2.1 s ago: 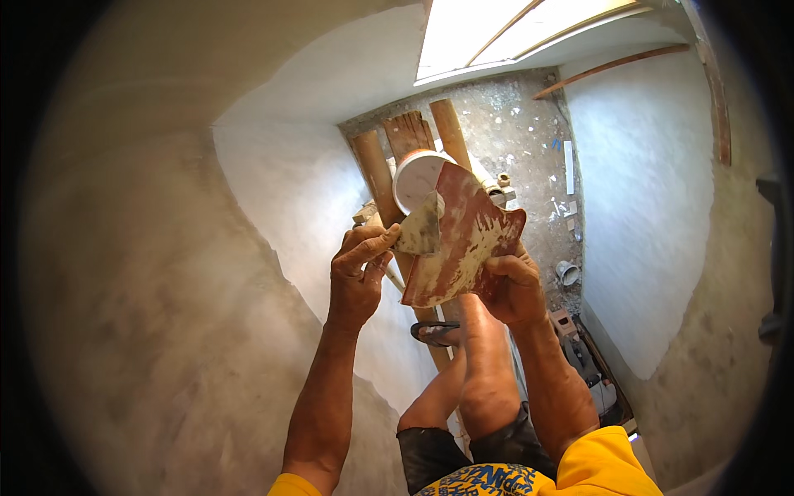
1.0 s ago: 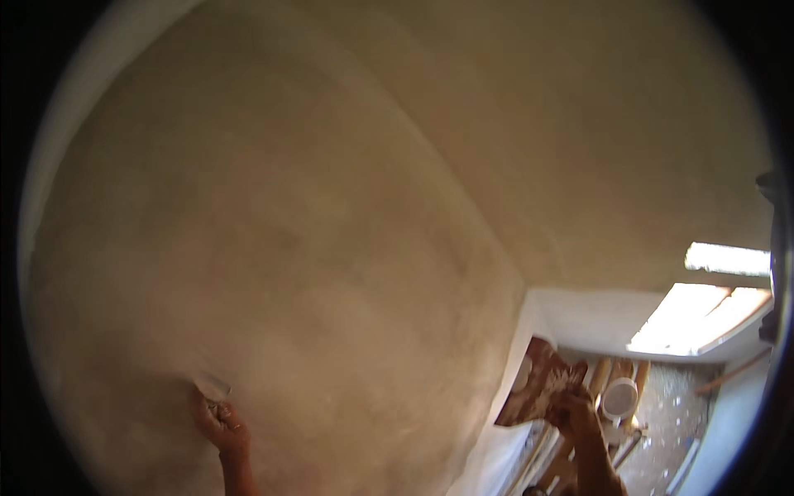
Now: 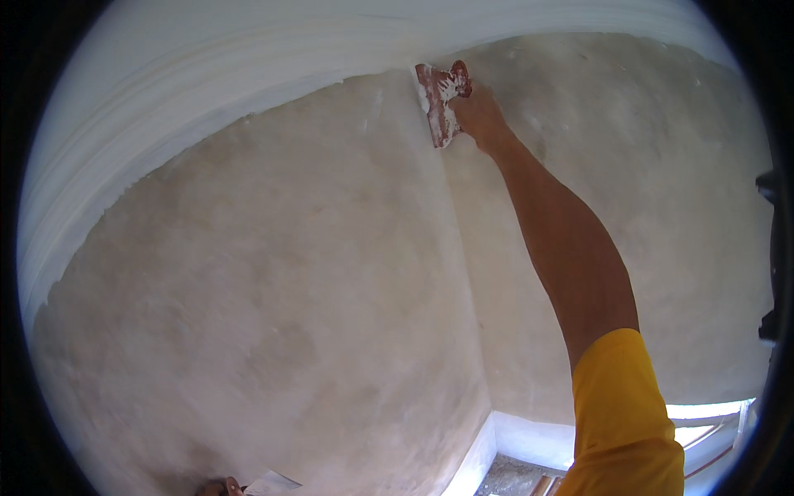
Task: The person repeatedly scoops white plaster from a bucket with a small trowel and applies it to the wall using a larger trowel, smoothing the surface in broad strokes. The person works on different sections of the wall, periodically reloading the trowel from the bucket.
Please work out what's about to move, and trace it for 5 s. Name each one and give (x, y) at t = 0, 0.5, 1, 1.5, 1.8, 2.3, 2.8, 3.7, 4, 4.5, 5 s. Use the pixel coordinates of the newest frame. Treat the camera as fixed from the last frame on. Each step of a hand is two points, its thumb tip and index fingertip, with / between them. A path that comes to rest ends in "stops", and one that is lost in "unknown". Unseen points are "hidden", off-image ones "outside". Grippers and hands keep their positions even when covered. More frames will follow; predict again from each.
red plastic plaster spreader: (442, 102) (357, 128) (447, 148) (440, 176) (435, 178) (528, 177) (600, 114) (605, 102) (594, 98) (602, 107) (596, 107)
small metal putty knife: (266, 485) outside outside outside outside (531, 381) (588, 200) hidden hidden hidden hidden
left hand: (235, 485)/(227, 476) outside outside outside outside (502, 399)/(493, 368) (594, 201)/(577, 188) (648, 263)/(640, 253) (658, 262)/(652, 252) (655, 271)/(652, 258) (672, 283)/(668, 272)
right hand: (455, 104)/(453, 100) (390, 156)/(389, 141) (454, 153)/(457, 150) (447, 181)/(445, 169) (446, 191)/(449, 191) (551, 189)/(534, 169) (602, 116)/(603, 120) (608, 112)/(609, 102) (600, 109)/(598, 97) (607, 113)/(605, 112) (599, 108)/(597, 108)

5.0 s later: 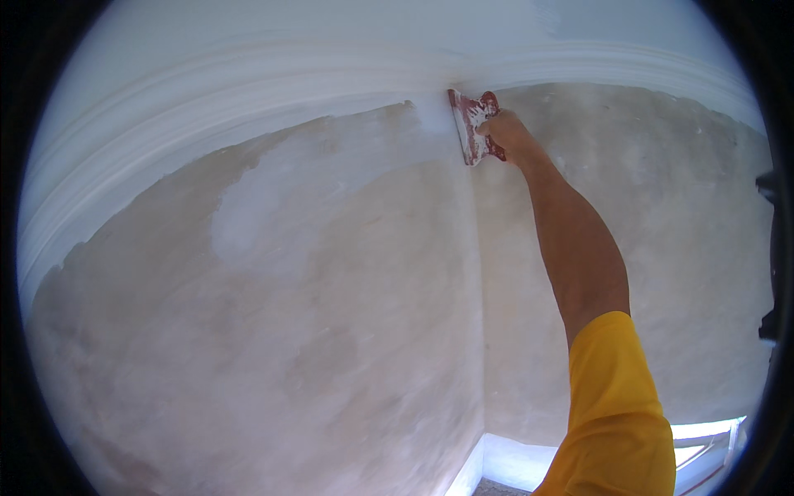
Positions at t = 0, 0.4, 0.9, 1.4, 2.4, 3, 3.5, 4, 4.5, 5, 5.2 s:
red plastic plaster spreader: (474, 125) (471, 133) (466, 137) (445, 147) (499, 107) (508, 112) (525, 102) (502, 89) (517, 95) stops
small metal putty knife: hidden hidden (277, 450) (407, 334) (308, 340) (406, 320) (477, 224) (469, 212) (461, 202) (455, 193) (483, 170)
left hand: outside (189, 458)/(169, 435) (244, 453)/(226, 425) (368, 350)/(356, 320) (301, 349)/(270, 336) (397, 332)/(372, 309) (477, 224)/(454, 210) (472, 177)/(455, 179) (474, 175)/(454, 178) (452, 187)/(430, 178) (480, 168)/(466, 156)
right hand: (476, 128)/(479, 128) (476, 138)/(477, 135) (470, 148)/(466, 144) (476, 171)/(451, 153) (505, 114)/(503, 109) (510, 116)/(503, 113) (533, 111)/(525, 101) (511, 103)/(504, 91) (516, 93)/(515, 94) (524, 92)/(521, 92) (523, 93)/(519, 93)

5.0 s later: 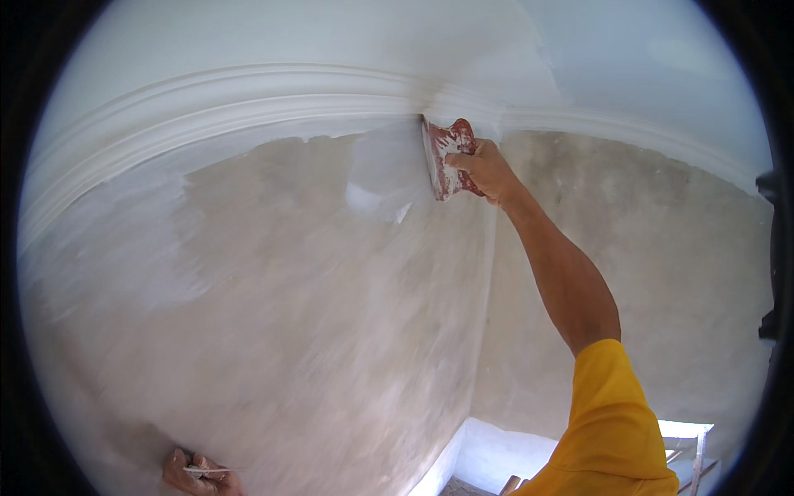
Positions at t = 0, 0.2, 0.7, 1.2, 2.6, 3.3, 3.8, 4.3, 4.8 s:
red plastic plaster spreader: (448, 157) (442, 159) (435, 179) (507, 155) (544, 200) (532, 151) (533, 197) (522, 235) (524, 265)
small metal putty knife: (208, 470) (248, 445) (376, 318) (454, 287) (447, 366) (436, 395) (433, 449) (277, 447) (314, 409)
left hand: (198, 468)/(167, 453) (238, 447)/(206, 430) (364, 323)/(343, 306) (447, 294)/(431, 279) (449, 378)/(425, 373) (438, 399)/(411, 397) (434, 432)/(406, 454) (299, 406)/(253, 442) (338, 388)/(293, 409)
right hand: (448, 160)/(444, 157) (444, 163)/(437, 161) (458, 200)/(437, 188) (513, 174)/(505, 156) (556, 211)/(546, 199) (553, 160)/(538, 155) (548, 211)/(540, 203) (526, 244)/(524, 230) (529, 275)/(523, 270)

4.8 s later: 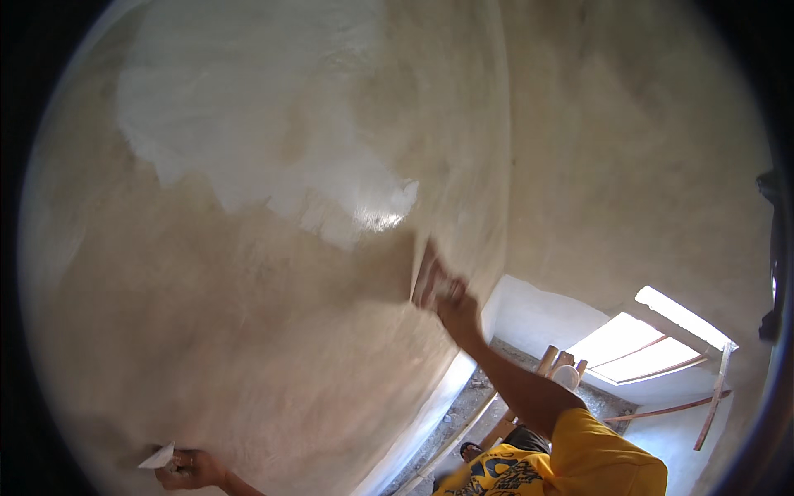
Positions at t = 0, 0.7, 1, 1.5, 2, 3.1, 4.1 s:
red plastic plaster spreader: (432, 278) (140, 282) (147, 113) (217, 102) (280, 0) outside hidden
small metal putty knife: (159, 459) (186, 439) (192, 437) (195, 442) (186, 445) (290, 380) hidden
left hand: (167, 450)/(156, 455) (186, 447)/(165, 438) (186, 446)/(166, 437) (189, 450)/(168, 439) (182, 453)/(163, 443) (275, 398)/(241, 388) unknown
right hand: (434, 296)/(427, 286) (187, 312)/(170, 279) (200, 113)/(137, 125) (269, 96)/(215, 94) (297, 4)/outside outside unknown

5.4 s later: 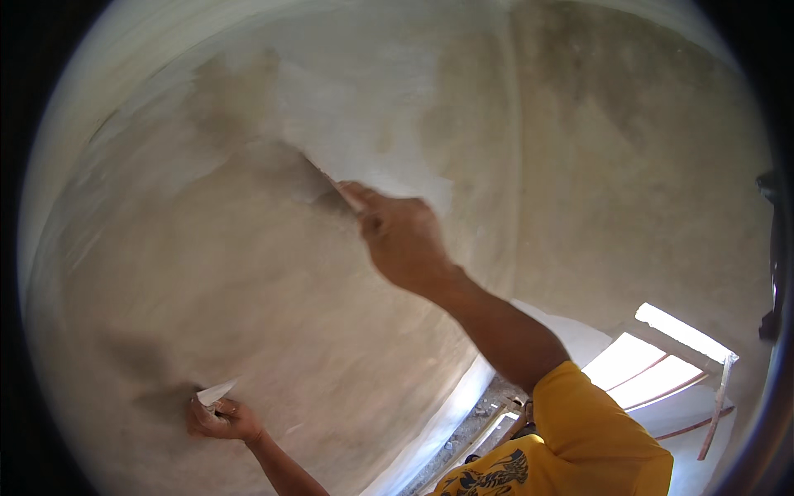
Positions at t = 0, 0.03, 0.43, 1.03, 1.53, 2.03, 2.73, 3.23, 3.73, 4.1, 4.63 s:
red plastic plaster spreader: (335, 186) (325, 159) (381, 246) (458, 338) (317, 237) (418, 410) (526, 439) (534, 438) (537, 460) stops
small metal putty knife: (213, 394) (216, 395) (216, 397) (208, 405) (208, 407) (187, 422) (457, 410) (473, 413) (523, 418) (548, 419) (540, 425)
left hand: (215, 404)/(192, 396) (216, 405)/(193, 396) (215, 407)/(194, 398) (210, 416)/(188, 408) (208, 417)/(190, 411) (204, 422)/(190, 420) (456, 428)/(454, 428) (471, 426)/(469, 431) (511, 425)/(510, 420) (538, 425)/(539, 419) (532, 430)/(531, 429)
right hand: (383, 203)/(371, 172) (381, 202)/(363, 169) (401, 270)/(380, 250) (448, 344)/(460, 332) (332, 250)/(321, 242) (433, 412)/(411, 408) (525, 441)/(528, 437) (541, 437)/(542, 435) (541, 464)/(545, 463) stops

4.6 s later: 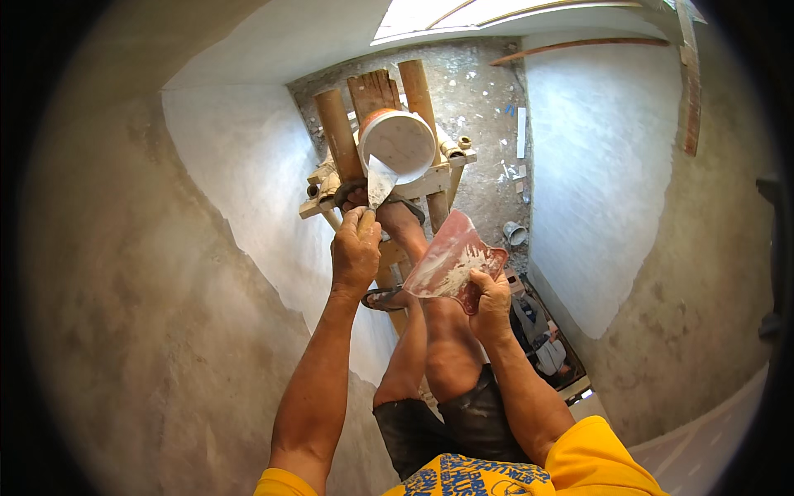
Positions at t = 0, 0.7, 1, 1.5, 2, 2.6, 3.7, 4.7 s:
red plastic plaster spreader: (454, 263) (368, 241) (374, 240) (446, 110) (440, 145) (461, 159) (462, 170) (462, 167)
small metal putty knife: (378, 187) (345, 220) (330, 236) (312, 175) (328, 139) (392, 149) hidden hidden
left hand: (375, 221)/(373, 210) (376, 298)/(380, 280) (367, 305)/(365, 280) (344, 209)/(347, 191) (347, 187)/(351, 166) (389, 186)/(382, 157) (392, 150)/(388, 148) (384, 162)/(381, 157)
right hand: (475, 271)/(476, 256) (389, 257)/(385, 246) (402, 258)/(387, 241) (467, 121)/(457, 113) (461, 159)/(449, 151) (479, 175)/(469, 168) (479, 180)/(474, 174) (479, 178)/(475, 171)

